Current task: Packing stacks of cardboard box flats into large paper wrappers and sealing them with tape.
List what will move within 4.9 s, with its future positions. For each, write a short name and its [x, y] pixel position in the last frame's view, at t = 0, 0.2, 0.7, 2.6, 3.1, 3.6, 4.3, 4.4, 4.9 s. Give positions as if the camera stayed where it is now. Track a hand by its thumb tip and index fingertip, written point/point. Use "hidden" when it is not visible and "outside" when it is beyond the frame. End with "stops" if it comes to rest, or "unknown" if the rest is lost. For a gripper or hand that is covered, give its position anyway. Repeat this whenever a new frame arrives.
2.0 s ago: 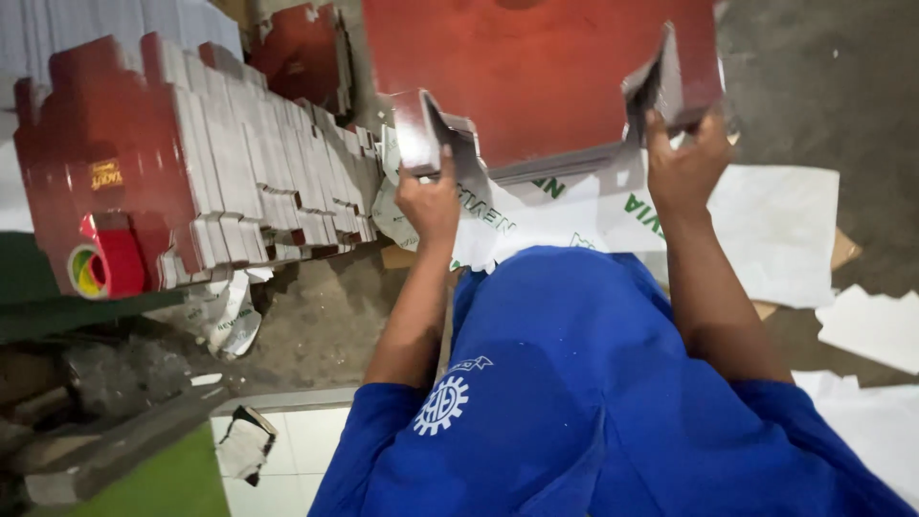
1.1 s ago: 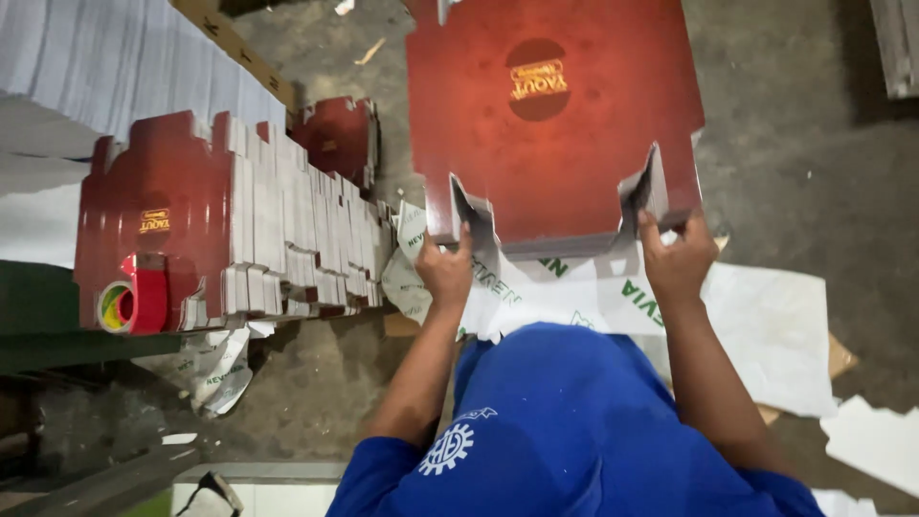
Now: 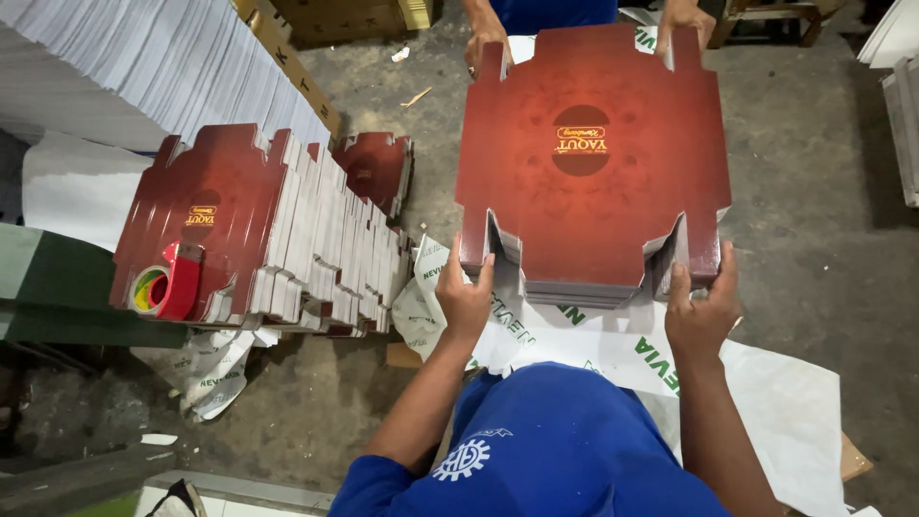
stack of red cardboard box flats: [589, 158] [591, 156] [588, 158] [584, 152] [590, 156] [589, 153] [564, 161] stops
large white NEVIA paper wrapper: [574, 333] [574, 333] [574, 333] [668, 295] [689, 296] [737, 298] [677, 210] [679, 212] [682, 262]
left hand: [492, 259]/[458, 236] [491, 257]/[459, 237] [490, 258]/[457, 238] [485, 252]/[453, 231] [491, 255]/[458, 232] [491, 250]/[460, 229] [630, 263]/[638, 257] [644, 269]/[642, 254] [645, 275]/[640, 276]
right hand: [678, 266]/[727, 244] [681, 265]/[724, 244] [676, 264]/[721, 242] [724, 349]/[716, 343] unknown

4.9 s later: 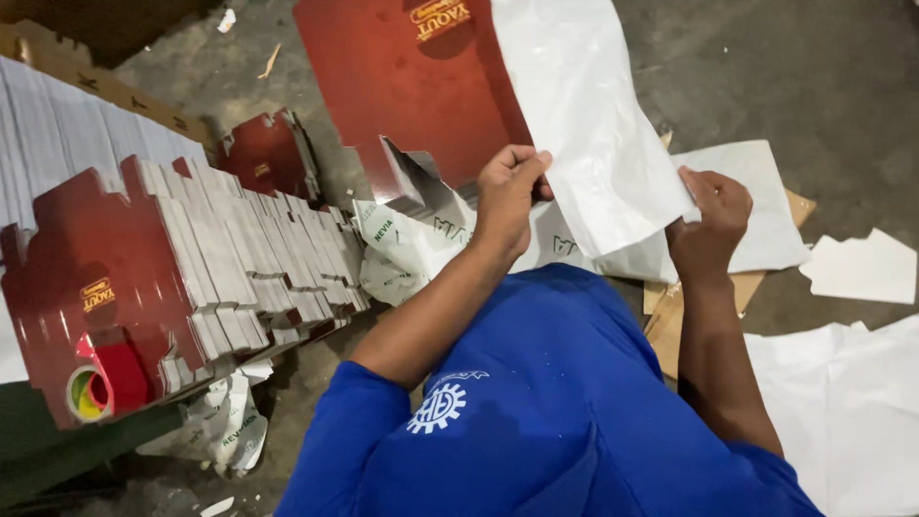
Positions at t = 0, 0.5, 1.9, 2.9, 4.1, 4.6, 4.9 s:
large white NEVIA paper wrapper: [582, 122] [588, 129] [433, 210] [344, 229] [401, 137] [401, 130] [406, 129]
left hand: [545, 155]/[542, 159] [534, 168]/[533, 176] [385, 282]/[409, 292] [251, 318]/[235, 296] [463, 211]/[476, 166] [442, 201]/[451, 166] [438, 208]/[451, 174]
right hand: [664, 198]/[679, 174] [707, 192]/[715, 185] [513, 64]/[504, 10] [504, 78]/[501, 23] [474, 56]/[455, 32] [492, 23]/[444, 30] [510, 9]/[446, 26]

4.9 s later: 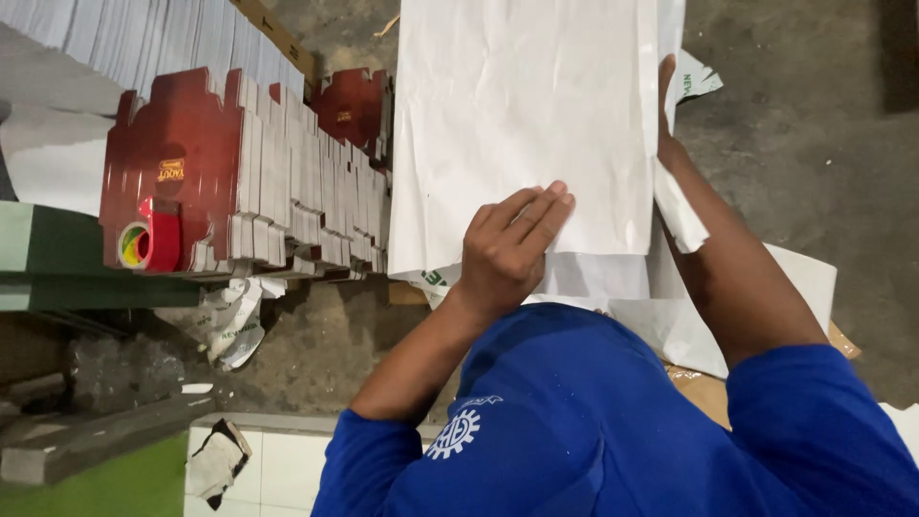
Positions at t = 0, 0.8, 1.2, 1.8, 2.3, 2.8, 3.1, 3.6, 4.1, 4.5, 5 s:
large white NEVIA paper wrapper: [528, 129] [559, 130] [541, 140] [542, 137] [557, 135] [558, 133] [564, 126] [563, 98] [562, 121] [567, 150] [593, 139]
left hand: [538, 220]/[569, 195] [570, 235]/[597, 209] [593, 248]/[603, 224] [593, 277]/[603, 261] [474, 251]/[484, 233] [405, 124]/[407, 121] [415, 98]/[458, 109] [415, 73]/[451, 87] [465, 84]/[446, 86] [506, 91]/[443, 38] [605, 120]/[591, 47]
right hand: [679, 56]/[604, 46] [794, 54]/[790, 4] [592, 138]/[580, 107] [570, 163]/[565, 126] [600, 162]/[596, 118] [662, 132]/[645, 115] [767, 55]/[698, 71] [703, 36]/[663, 52] [657, 62]/[668, 74] [644, 71]/[690, 25] [622, 112]/[679, 72]

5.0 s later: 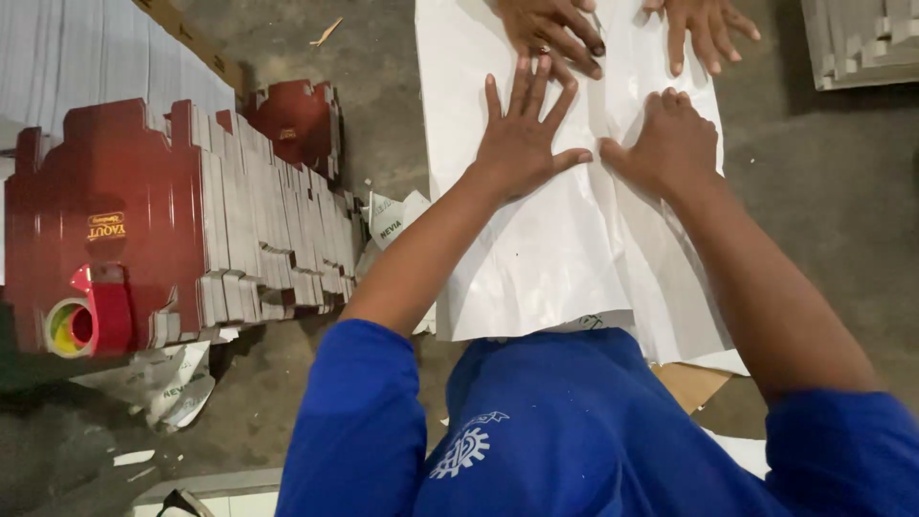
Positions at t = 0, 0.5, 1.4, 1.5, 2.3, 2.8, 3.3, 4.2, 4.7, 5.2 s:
large white NEVIA paper wrapper: [574, 172] [570, 191] [548, 147] [547, 144] [529, 156] [541, 149] [549, 150] [566, 156] [572, 97] [570, 95]
left hand: [591, 156]/[572, 79] [604, 162]/[588, 89] [615, 179]/[619, 103] [615, 188]/[625, 114] [593, 173]/[605, 136] [620, 213]/[626, 189] [612, 248]/[618, 232] [610, 331]/[629, 323] [625, 144]/[604, 77] [614, 197]/[606, 90]
right hand: [604, 146]/[658, 105] [646, 107]/[644, 115] [630, 103]/[632, 103] [638, 95]/[637, 97] [604, 121]/[611, 115] [596, 135]/[600, 127] [601, 134]/[603, 127] [595, 115]/[603, 69] [592, 137]/[603, 82] [602, 129]/[609, 82]

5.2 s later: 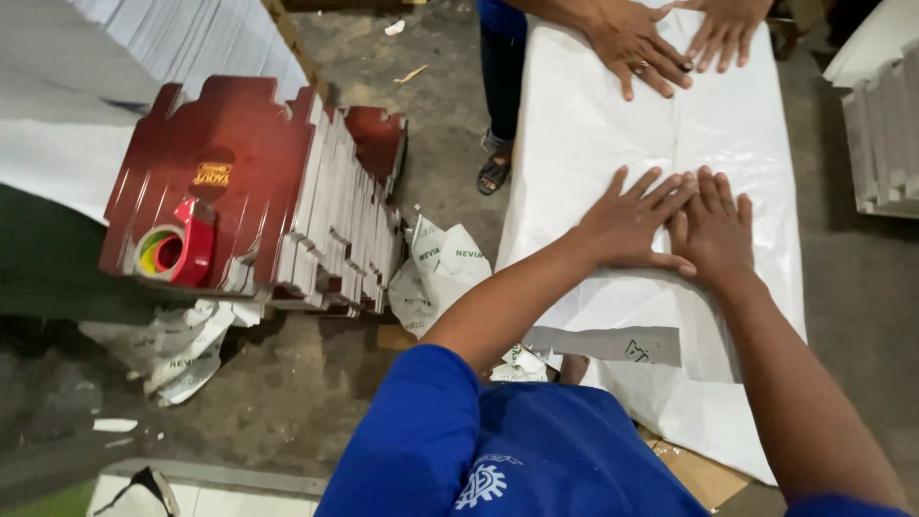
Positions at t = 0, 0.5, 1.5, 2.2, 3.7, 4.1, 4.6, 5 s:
large white NEVIA paper wrapper: [653, 180] [657, 175] [636, 221] [632, 223] [637, 214] [640, 213] stops
left hand: [689, 279]/[692, 182] [697, 272]/[689, 182] [671, 248]/[617, 176] [646, 248]/[595, 182] [652, 253]/[601, 184] stops
right hand: [679, 214]/[690, 175] [698, 223]/[690, 196] [663, 205]/[668, 180] [675, 200]/[691, 158] [679, 205]/[696, 162] stops

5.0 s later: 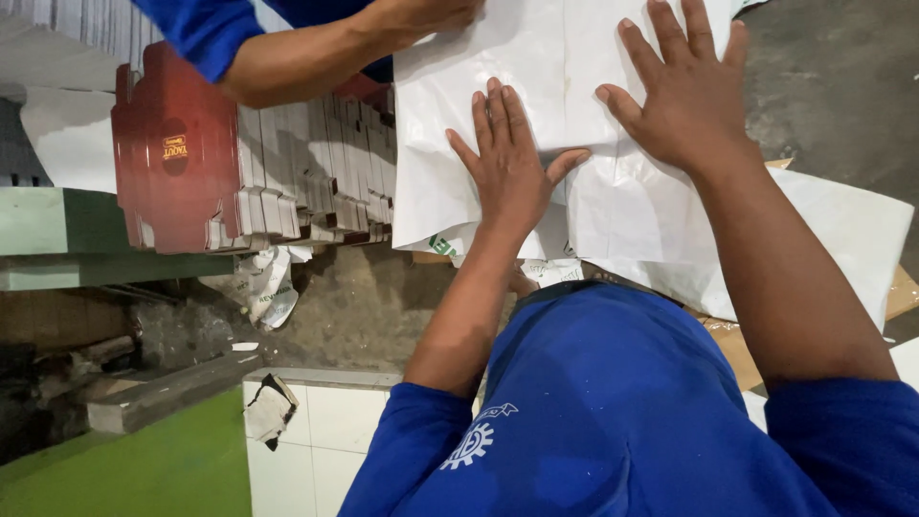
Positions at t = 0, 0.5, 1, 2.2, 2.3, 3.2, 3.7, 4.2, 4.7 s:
large white NEVIA paper wrapper: [564, 115] [559, 90] [560, 94] [558, 92] [558, 98] [554, 109] [550, 108] [556, 104] [559, 99]
left hand: [587, 157]/[504, 91] [586, 158]/[504, 91] [585, 156]/[502, 88] [584, 158]/[503, 90] [583, 158]/[503, 90] [564, 163]/[503, 89] [585, 157]/[504, 90] stops
right hand: [603, 92]/[628, 28] [604, 93]/[628, 25] [605, 92]/[630, 25] [606, 95]/[629, 28] [606, 96]/[629, 29] [636, 90]/[637, 46] [644, 73]/[639, 33] stops

